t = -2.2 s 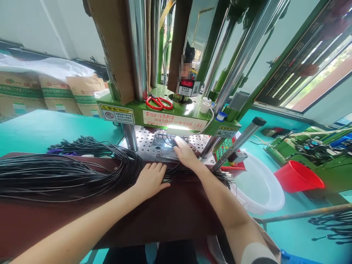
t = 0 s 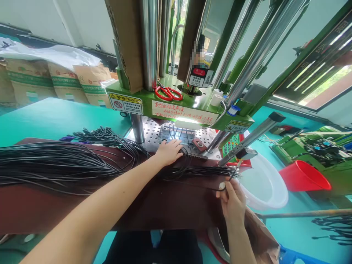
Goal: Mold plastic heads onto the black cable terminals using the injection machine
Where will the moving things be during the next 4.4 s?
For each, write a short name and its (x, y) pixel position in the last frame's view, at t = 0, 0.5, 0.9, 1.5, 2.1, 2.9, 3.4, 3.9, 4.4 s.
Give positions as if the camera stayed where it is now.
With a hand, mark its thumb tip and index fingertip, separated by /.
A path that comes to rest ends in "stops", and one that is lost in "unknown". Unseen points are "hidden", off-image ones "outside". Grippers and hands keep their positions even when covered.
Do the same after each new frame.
left hand: (182, 153)/(183, 148) (177, 156)/(178, 151) (175, 153)/(180, 144) (174, 155)/(178, 148) (174, 155)/(176, 152) (175, 147)/(177, 143) (186, 138)/(185, 133) (184, 135)/(182, 133) (175, 135)/(175, 131)
right hand: (227, 182)/(226, 179) (200, 141)/(199, 135) (193, 136)/(192, 136) (192, 134)/(190, 134) (191, 135)/(190, 135) (191, 136)/(190, 138) (185, 136)/(185, 137) (185, 133)/(184, 134) (176, 134)/(177, 132)

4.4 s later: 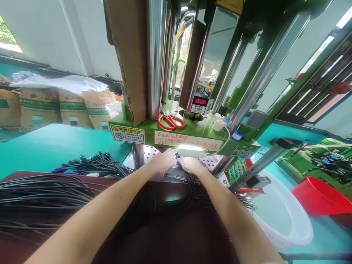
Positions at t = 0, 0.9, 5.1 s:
looped black cable bunch: (189, 177) (187, 173) (191, 188)
right hand: (178, 158)/(179, 155) (189, 156)/(189, 156) outside/(242, 256)

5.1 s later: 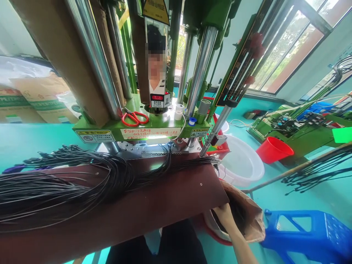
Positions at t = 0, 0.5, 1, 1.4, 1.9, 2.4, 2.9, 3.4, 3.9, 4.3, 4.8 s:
black cable bunch with bare metal terminals: (190, 162) (190, 162) (190, 162) (190, 162) (190, 162) (190, 162) (198, 162) (208, 168) (205, 190) (205, 199) (210, 209)
right hand: (211, 201)/(212, 194) (224, 200)/(223, 185) (232, 219)/(223, 191) (211, 238)/(194, 200) (210, 225)/(192, 196) (207, 217)/(194, 195) (216, 186)/(209, 176) (212, 187)/(208, 176) (212, 183)/(206, 184) (214, 188)/(210, 188) (216, 194)/(207, 192)

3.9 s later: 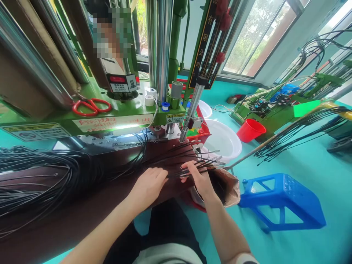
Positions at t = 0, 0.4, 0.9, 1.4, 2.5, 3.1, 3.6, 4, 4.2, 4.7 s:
metal fixture bar: hidden hidden hidden hidden hidden hidden (157, 139) (164, 156) (173, 158) (174, 151)
black cable bunch with bare metal terminals: (184, 171) (184, 179) (188, 187) (171, 189) (182, 179) (170, 182) (160, 169) (154, 170) (162, 170) (169, 169)
left hand: (164, 177)/(164, 180) (169, 189)/(170, 174) (174, 195)/(169, 203) (172, 190)/(174, 197) (188, 180)/(187, 179) (176, 170)/(174, 177) (166, 166)/(160, 172) (158, 168)/(155, 175) (167, 168)/(163, 174) (177, 172)/(174, 172)
right hand: (187, 163)/(183, 165) (188, 168)/(184, 168) (190, 172)/(181, 172) (163, 175)/(156, 163) (180, 156)/(171, 159) (161, 162)/(153, 161) (162, 146)/(157, 142) (174, 172)/(174, 172) (177, 181)/(176, 177) (182, 163)/(177, 169)

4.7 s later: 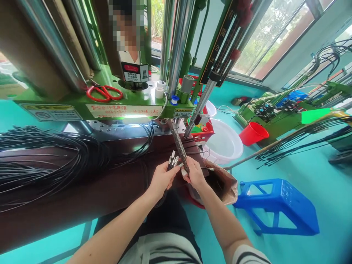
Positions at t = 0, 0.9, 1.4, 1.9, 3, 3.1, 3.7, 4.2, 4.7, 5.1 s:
metal fixture bar: (179, 145) (180, 145) (179, 145) (177, 146) (174, 146) stops
black cable bunch with bare metal terminals: (172, 163) (167, 161) (168, 162) (169, 162) (166, 159) (165, 159) (162, 158) stops
left hand: (181, 166)/(178, 166) (173, 157)/(170, 164) (177, 160)/(172, 166) (178, 159)/(174, 163) (175, 157)/(171, 161) (174, 158)/(170, 162) (168, 151)/(165, 157) (170, 153)/(165, 159) (156, 143)/(158, 149) (166, 148)/(163, 156)
right hand: (187, 158)/(181, 163) (187, 158)/(181, 154) (186, 160)/(181, 154) stops

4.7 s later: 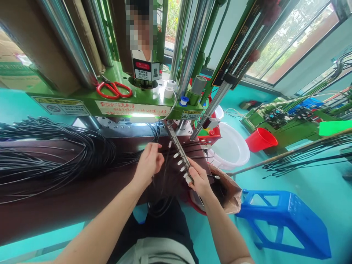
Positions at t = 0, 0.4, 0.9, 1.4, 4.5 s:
metal fixture bar: (179, 149) (176, 149) (174, 149) (169, 151) (170, 156)
left hand: (162, 145)/(164, 151) (172, 151)/(168, 159) (167, 151)/(165, 156) (166, 151)/(163, 157) (158, 125)/(157, 123)
right hand: (189, 166)/(185, 157) (188, 166)/(184, 157) (188, 167)/(183, 159) (184, 168)/(179, 159) (168, 127)/(165, 125)

